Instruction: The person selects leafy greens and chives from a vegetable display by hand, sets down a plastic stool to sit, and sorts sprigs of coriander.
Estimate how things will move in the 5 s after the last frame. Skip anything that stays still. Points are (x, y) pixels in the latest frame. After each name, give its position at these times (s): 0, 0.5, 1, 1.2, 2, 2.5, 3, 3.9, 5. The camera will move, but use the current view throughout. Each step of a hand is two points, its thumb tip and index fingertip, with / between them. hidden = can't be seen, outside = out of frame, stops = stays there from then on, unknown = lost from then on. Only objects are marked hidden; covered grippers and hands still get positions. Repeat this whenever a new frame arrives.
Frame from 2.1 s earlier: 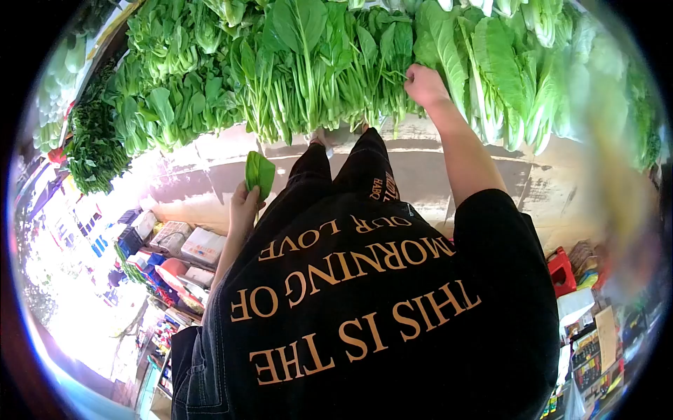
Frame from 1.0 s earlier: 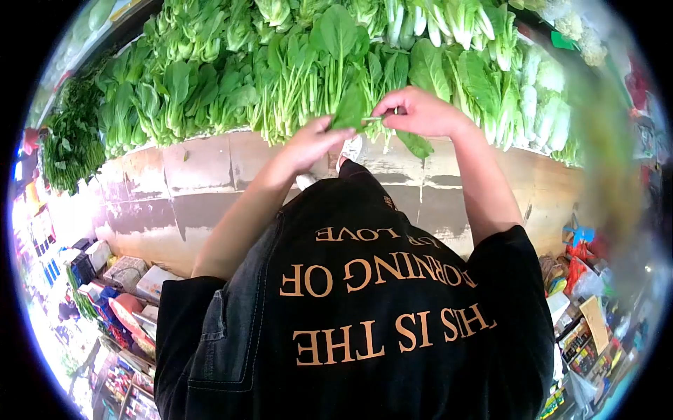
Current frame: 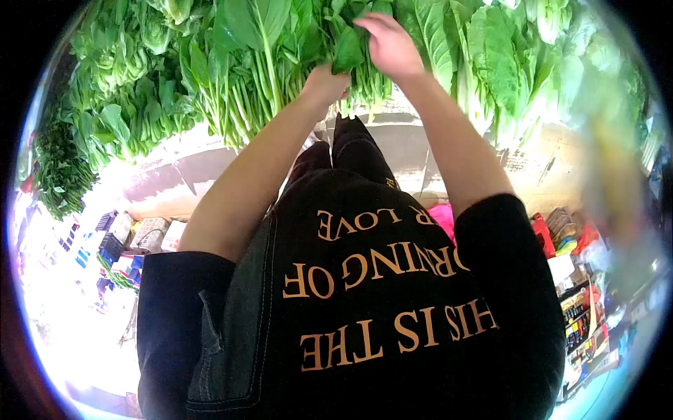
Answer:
broad green leaf with stem: (346, 50) (316, 68) (195, 88) (203, 90) (187, 158) (179, 183) (198, 187) (182, 199) (186, 204)
leafy green sprig: hidden hidden hidden hidden (359, 134) (356, 74) hidden hidden hidden
left hand: (352, 78)/(344, 70) (330, 86)/(331, 78) (225, 98)/(231, 84) (232, 102)/(236, 91) (205, 172)/(211, 153) (191, 190)/(192, 179) (207, 195)/(207, 187) (189, 207)/(190, 198) (192, 213)/(194, 208)
right hand: (373, 32)/(361, 22) (391, 114)/(378, 122) (380, 109)/(373, 109) (374, 118)/(372, 118) (384, 155)/(384, 154) (348, 91)/(355, 84) (372, 121)/(365, 124) (307, 124)/(297, 117) (255, 151)/(258, 150)

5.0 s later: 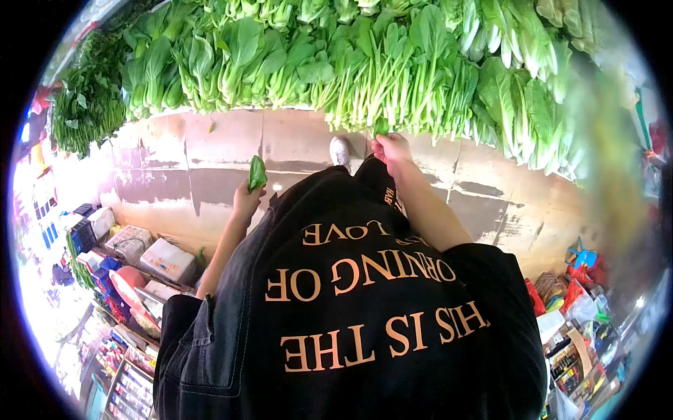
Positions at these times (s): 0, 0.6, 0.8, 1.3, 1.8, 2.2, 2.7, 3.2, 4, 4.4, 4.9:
broad green leaf with stem: (257, 173) (275, 157) (278, 143) (412, 150) (471, 142) (467, 120) (460, 89) hidden hidden hidden hidden
left hand: (261, 185)/(261, 182) (279, 171)/(278, 167) (289, 153)/(292, 152) (413, 121)/(427, 112) (462, 140)/(462, 130) (385, 126)/(378, 117) (305, 91)/(305, 88) (318, 65)/(317, 60) (298, 72)/(294, 61) (331, 106)/(329, 99) (363, 158)/(362, 150)
right hand: (377, 135)/(377, 137) (386, 144)/(387, 139) (385, 151)/(386, 144) (424, 163)/(413, 170) (478, 181)/(471, 176) (470, 152)/(464, 150) (455, 107)/(452, 106) (445, 125)/(447, 124) (446, 133)/(445, 130) (469, 190)/(467, 186) (476, 226)/(475, 222)

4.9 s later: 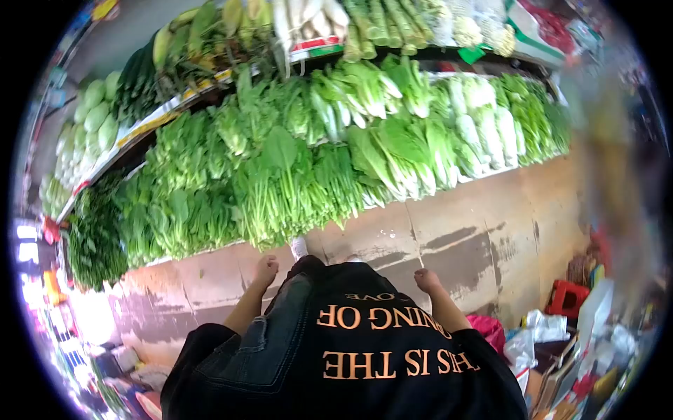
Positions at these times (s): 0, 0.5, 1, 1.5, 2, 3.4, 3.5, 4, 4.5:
left hand: (276, 263)/(276, 258) (270, 286)/(267, 281) (281, 286)/(280, 280) (291, 275)/(290, 268) (266, 301)/(265, 294) (248, 322)/(248, 324) (244, 310)/(248, 311) outside unknown
right hand: (414, 275)/(415, 272) (400, 245)/(400, 242) (409, 268)/(411, 264) (414, 272)/(414, 272) (442, 183)/(428, 182) (346, 313)/(347, 306) (357, 315)/(358, 310) (422, 319)/(422, 315) (475, 341)/(474, 340)

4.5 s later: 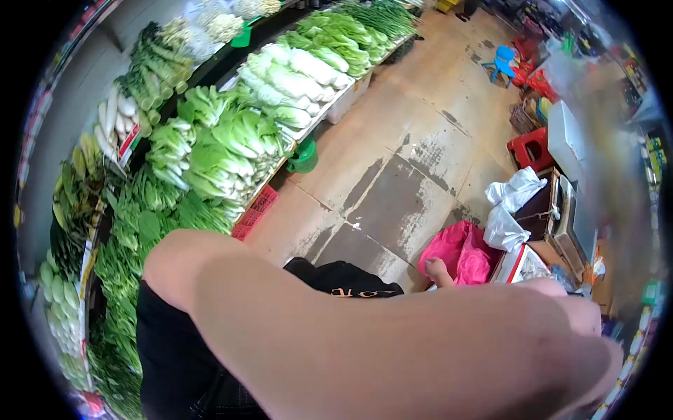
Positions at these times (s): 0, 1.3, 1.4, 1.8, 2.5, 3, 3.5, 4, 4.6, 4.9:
small bunch of chives: hidden hidden hidden hidden (379, 17) (379, 17) (382, 21) (386, 14) (383, 2) (385, 1)
left hand: outside/(552, 410) (392, 59)/(392, 61) (389, 66)/(387, 67) (368, 84)/(365, 87) (387, 28)/(385, 29) (394, 23)/(391, 25) (390, 26)/(388, 27) (394, 20)/(390, 22) (406, 19)/(403, 22) (413, 26)/(411, 30)
right hand: (424, 262)/(425, 261) (456, 130)/(455, 133) (466, 125)/(464, 127) (465, 94)/(463, 97) (432, 31)/(431, 33) (398, 21)/(393, 20) (394, 26)/(389, 24) (395, 18)/(395, 22) (395, 5)/(396, 8) (397, 5)/(398, 6)

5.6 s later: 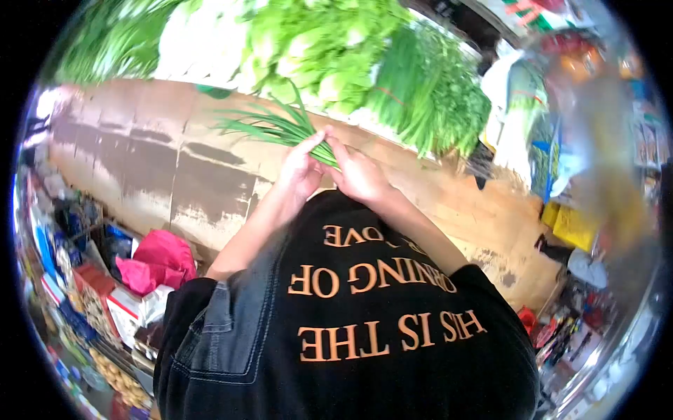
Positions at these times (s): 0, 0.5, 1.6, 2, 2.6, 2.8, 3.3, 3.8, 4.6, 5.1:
small bunch of chives: (286, 130) (203, 154) (226, 170) (195, 171) (154, 198) (163, 196) (163, 192) (215, 222) (135, 277) (106, 252)
left hand: (321, 134)/(328, 130) (217, 171)/(226, 145) (262, 146)/(268, 139) (234, 148)/(234, 142) (161, 202)/(146, 174) (171, 211)/(153, 178) (215, 216)/(192, 171) (224, 210)/(224, 200) (136, 263)/(138, 258) (112, 237)/(113, 238)
right hand: (331, 169)/(334, 138) (287, 211)/(276, 187) (314, 181)/(294, 162) (303, 190)/(283, 183) (289, 187)/(260, 163) (290, 191)/(263, 173) (286, 217)/(268, 197) (312, 222)/(299, 204) (179, 263)/(147, 249) (132, 245)/(117, 234)

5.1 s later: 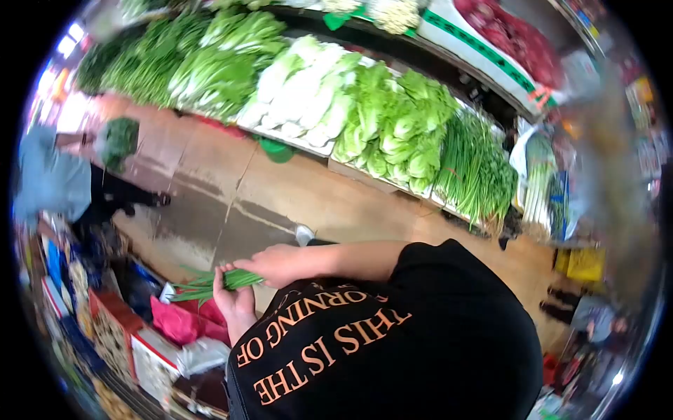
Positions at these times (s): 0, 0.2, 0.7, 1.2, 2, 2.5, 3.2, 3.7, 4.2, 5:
small bunch of chives: (218, 282) (209, 242) (268, 252) (280, 195) (265, 121) (232, 114) (281, 69) (334, 57) (345, 70) (348, 108)
left hand: (217, 268)/(220, 270) (213, 230)/(217, 230) (279, 246)/(281, 248) (300, 195)/(305, 194) (306, 115)/(303, 119) (266, 102)/(266, 105) (314, 85)/(306, 78) (347, 70)/(342, 58) (353, 80)/(344, 67) (348, 120)/(334, 105)
right hand: (266, 279)/(241, 265) (258, 253)/(239, 235) (302, 291)/(303, 269) (323, 228)/(319, 205) (313, 127)/(307, 129) (280, 117)/(274, 120) (323, 81)/(313, 86) (369, 71)/(357, 73) (381, 93)/(369, 85) (380, 133)/(363, 113)

